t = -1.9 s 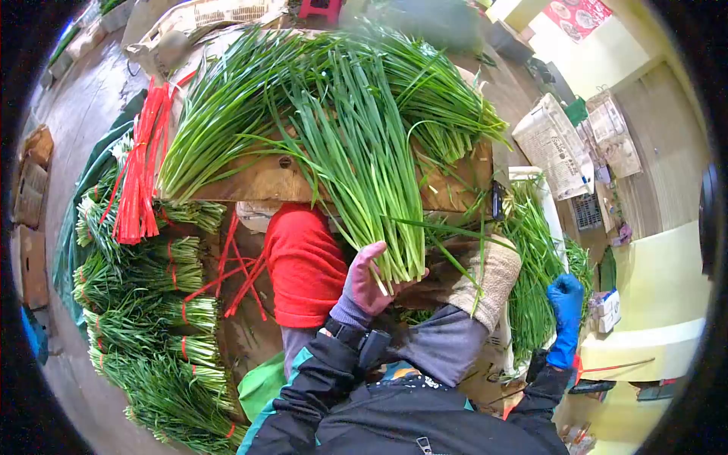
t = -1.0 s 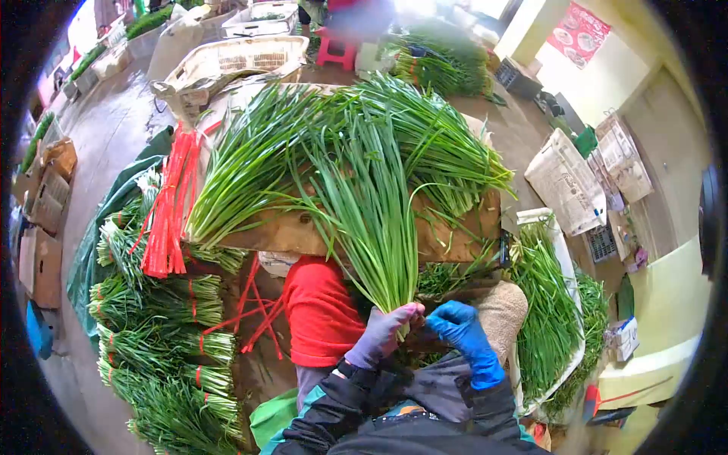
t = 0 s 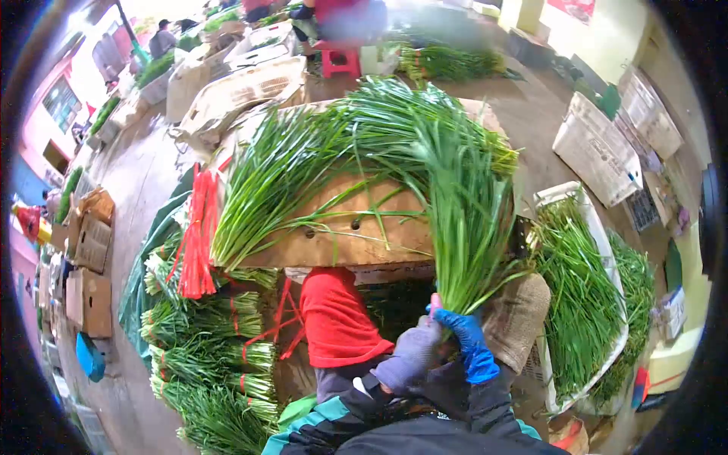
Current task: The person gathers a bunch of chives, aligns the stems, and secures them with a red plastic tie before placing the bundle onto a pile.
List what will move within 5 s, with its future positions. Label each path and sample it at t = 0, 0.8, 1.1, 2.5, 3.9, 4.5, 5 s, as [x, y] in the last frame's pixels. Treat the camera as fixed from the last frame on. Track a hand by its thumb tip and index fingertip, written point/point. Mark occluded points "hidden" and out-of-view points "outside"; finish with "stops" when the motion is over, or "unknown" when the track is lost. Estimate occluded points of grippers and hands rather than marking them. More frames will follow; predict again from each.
bunch of green chives: [464, 225] [467, 184] [421, 178] [392, 176] [337, 176] [465, 262] [450, 266]
red plastic tie: hidden [267, 325] [295, 320] [230, 333] [349, 190] stops
left hand: [438, 348]/[433, 312] [281, 346]/[265, 330] [277, 351]/[279, 349] [243, 378]/[246, 371] [407, 248]/[400, 235] [403, 258]/[404, 241] [383, 268]/[386, 251]
right hand: [434, 313]/[438, 304] [466, 272]/[473, 243] [432, 261]/[440, 236] [406, 265]/[410, 246] [368, 273]/[378, 243] [382, 283]/[390, 222] [404, 279]/[397, 263]

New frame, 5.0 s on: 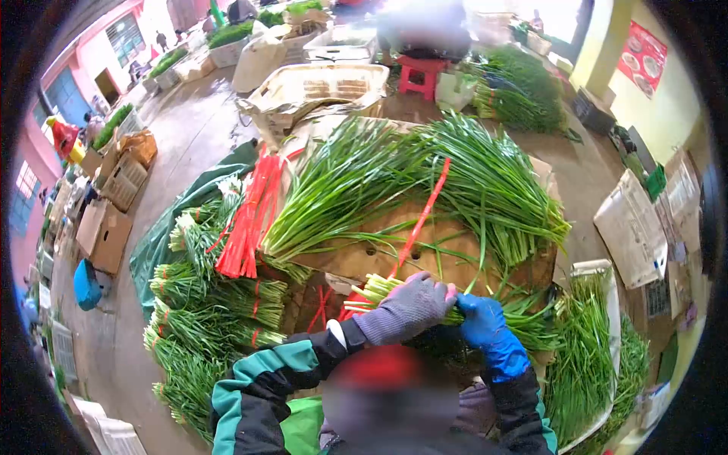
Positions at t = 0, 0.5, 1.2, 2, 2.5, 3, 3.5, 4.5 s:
bunch of green chives: [495, 316] [506, 305] [501, 293] [465, 258] [463, 229] [449, 209] [459, 232] [405, 201]
bunch of green chives: [336, 188] [336, 188] [348, 171] [459, 245] hidden hidden hidden hidden
left hand: [439, 304]/[446, 289] [312, 254]/[285, 197] [299, 224]/[299, 204] [377, 299]/[382, 242] [381, 291]/[378, 243] [381, 285]/[379, 254] [388, 299]/[390, 264] [370, 277]/[374, 263]
right hand: [452, 317]/[450, 301] [458, 311]/[463, 287] [461, 297]/[465, 275] [420, 278]/[421, 267] [415, 263]/[413, 251] [474, 293]/[476, 292] [403, 327]/[407, 312] [439, 264]/[443, 247]

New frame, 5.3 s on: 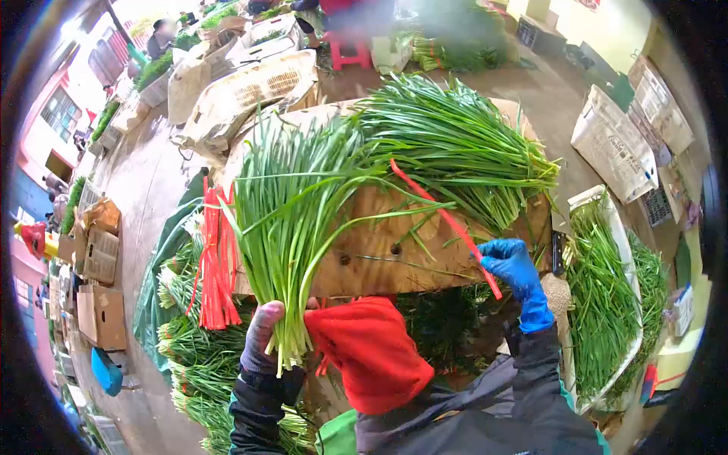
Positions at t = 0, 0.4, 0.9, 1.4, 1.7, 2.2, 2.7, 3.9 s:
bunch of green chives: [290, 216] [258, 221] [208, 191] [219, 175] [221, 176] [253, 149] [456, 154] [516, 113]
red plastic tie: [452, 222] [450, 274] [317, 241] [295, 267] [298, 259] [303, 244] stops
left hand: [273, 306]/[302, 294] [248, 269]/[273, 263] [203, 242]/[234, 228] [208, 251]/[233, 220] [214, 259]/[237, 225] [247, 253]/[255, 209] [412, 274]/[392, 223] [520, 240]/[499, 172]
right hand: [482, 261]/[479, 254] [489, 309]/[484, 300] [382, 274]/[374, 256] [328, 294]/[317, 260] [345, 263]/[331, 229] [321, 283]/[326, 244] [402, 258]/[409, 222] [514, 216]/[511, 171]

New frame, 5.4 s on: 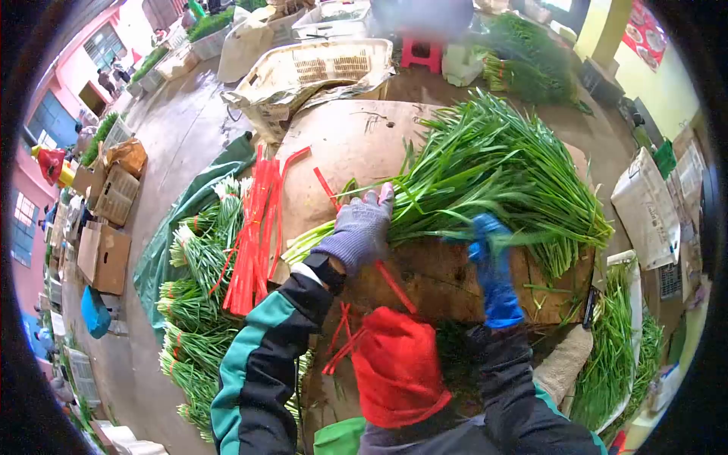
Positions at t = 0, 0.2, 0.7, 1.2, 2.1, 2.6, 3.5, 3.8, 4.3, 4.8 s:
bunch of green chives: [438, 196] [445, 198] [440, 198] [425, 212] [408, 207] stops
red plastic tie: hidden hidden hidden hidden hidden [273, 229] [306, 209] [297, 220] [285, 217] [278, 206]
left hand: [376, 239]/[384, 184] [376, 241]/[384, 185] [388, 255]/[383, 188] [355, 233]/[324, 177] [305, 278]/[294, 262] [292, 260]/[288, 246] [293, 256]/[283, 253] [267, 256]/[262, 254] [296, 260]/[280, 234] [309, 214]/[296, 203]
right hand: [474, 223]/[466, 217] [556, 199]/[558, 175] [495, 220]/[514, 194] [449, 249]/[445, 233] [372, 250]/[355, 225] [380, 254]/[360, 228] [381, 256]/[359, 229] [383, 256]/[359, 229] [379, 251]/[362, 225] [383, 249]/[362, 224]

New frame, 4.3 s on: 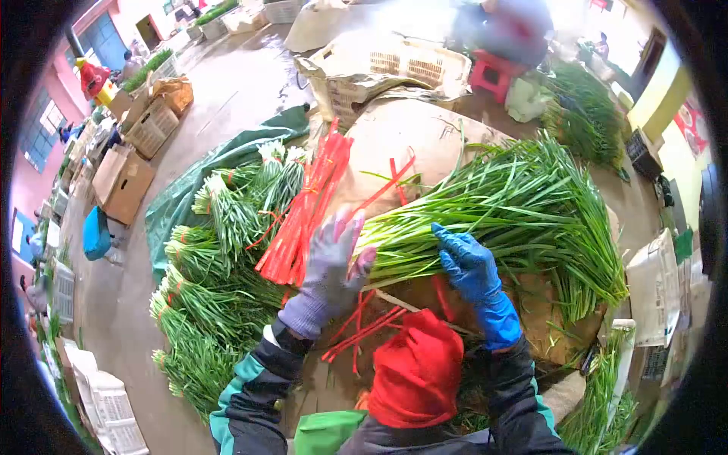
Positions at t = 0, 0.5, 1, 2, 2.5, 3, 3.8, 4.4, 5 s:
red plastic tie: [375, 196] [348, 183] [342, 200] [342, 200] [342, 200] [342, 200] hidden hidden hidden
left hand: [370, 241]/[361, 211] [377, 200]/[364, 186] [404, 262]/[414, 225] [407, 291]/[408, 226] [402, 249]/[410, 199] [403, 260]/[409, 196] [340, 220]/[340, 208] [457, 259]/[455, 210] [452, 259]/[455, 214]
right hand: [444, 255]/[438, 225] [445, 254]/[435, 224] [450, 229]/[445, 212] [531, 231]/[531, 209] [475, 299]/[474, 294] [413, 306]/[417, 287] [441, 306]/[442, 295] [612, 314]/[638, 289] [612, 291]/[616, 277]

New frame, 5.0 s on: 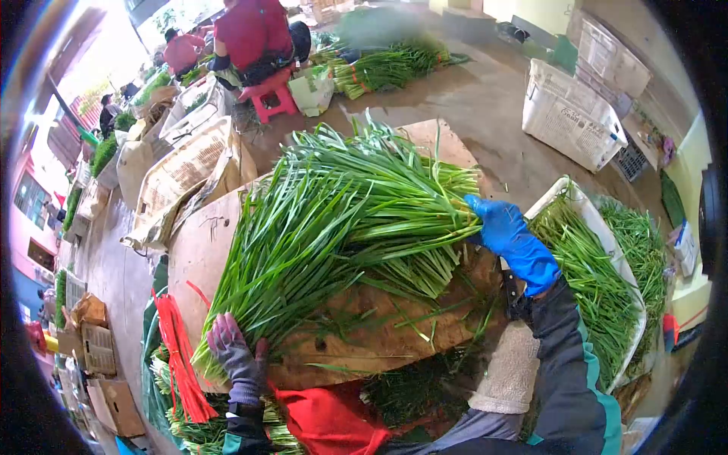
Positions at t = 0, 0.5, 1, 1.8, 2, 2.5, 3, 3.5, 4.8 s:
handful of green chives: [409, 210] [409, 214] [393, 255] [405, 252] [402, 239] [465, 215] [430, 247] [362, 176] [306, 180]
left hand: [263, 341]/[226, 315] [395, 395]/[342, 334] [431, 308]/[444, 303] [451, 313]/[449, 300] [457, 326]/[450, 304] [440, 356]/[419, 311] [458, 345]/[476, 295] [493, 312]/[471, 245] [423, 291]/[400, 229]
right hand: [476, 215]/[466, 197] [480, 249]/[487, 223] [491, 297]/[495, 271] [454, 328]/[465, 261] [425, 332]/[443, 257] [481, 302]/[484, 263] [476, 408]/[477, 370] [433, 378]/[441, 335] [388, 326]/[387, 298]

